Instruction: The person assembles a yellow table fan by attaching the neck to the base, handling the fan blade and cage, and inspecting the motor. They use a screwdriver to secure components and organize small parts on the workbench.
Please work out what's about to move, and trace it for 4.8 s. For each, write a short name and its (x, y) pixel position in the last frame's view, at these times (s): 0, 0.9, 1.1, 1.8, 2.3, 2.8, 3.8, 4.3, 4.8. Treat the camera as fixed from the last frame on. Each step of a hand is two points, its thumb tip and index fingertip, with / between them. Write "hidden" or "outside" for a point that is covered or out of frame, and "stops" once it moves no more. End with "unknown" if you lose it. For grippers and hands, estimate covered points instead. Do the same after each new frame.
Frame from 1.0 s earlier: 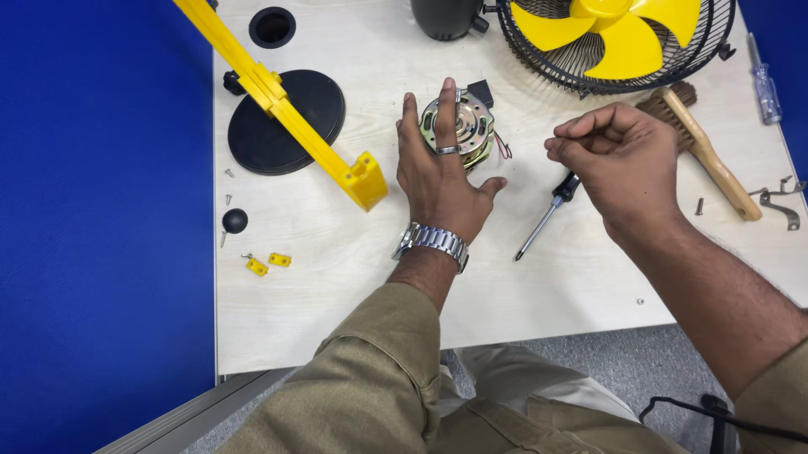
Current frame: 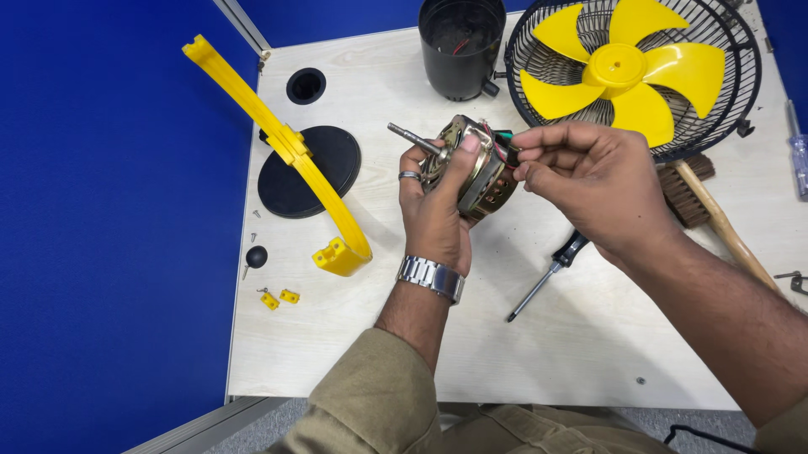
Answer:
metal fan motor with shaft and wires: (470, 168) (470, 157) (471, 158) (466, 166) (464, 178) (467, 196) (442, 181) (455, 179) (452, 177)
left hand: (470, 151)/(438, 142) (478, 131)/(428, 132) (478, 130)/(428, 131) (483, 146)/(432, 144) (484, 162)/(434, 159) (493, 185)/(442, 182) (480, 195)/(426, 171) (492, 210)/(445, 169) (488, 205)/(440, 169)
right hand: (524, 171)/(517, 148) (550, 148)/(553, 133) (546, 144)/(555, 132) (527, 157)/(537, 148) (525, 187)/(526, 160) (538, 195)/(558, 178) (510, 167)/(497, 193) (504, 185)/(498, 191) (510, 184)/(499, 185)

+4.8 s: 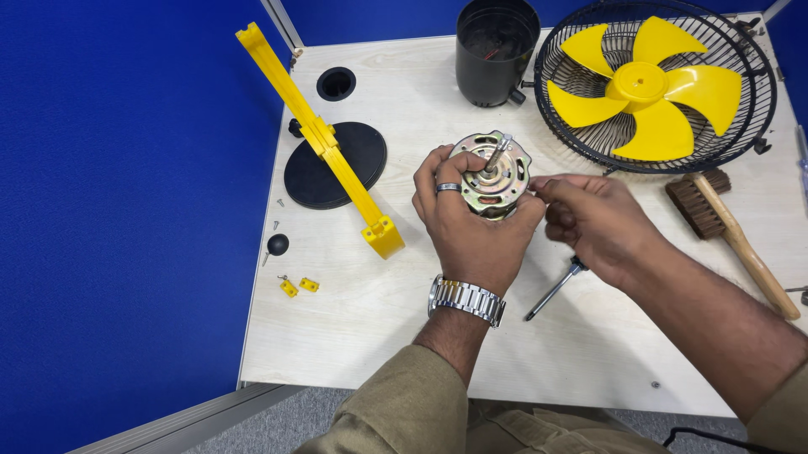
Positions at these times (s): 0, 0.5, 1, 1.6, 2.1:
metal fan motor with shaft and wires: (490, 174) (528, 166) (527, 165) (535, 155) (513, 147)
left hand: (527, 201)/(482, 164) (555, 216)/(563, 177) (557, 213)/(576, 205) (557, 209)/(584, 193) (540, 195)/(544, 144)
right hand: (544, 185)/(532, 186) (543, 158)/(510, 178) (541, 181)/(517, 193) (552, 181)/(529, 189) (547, 170)/(535, 173)

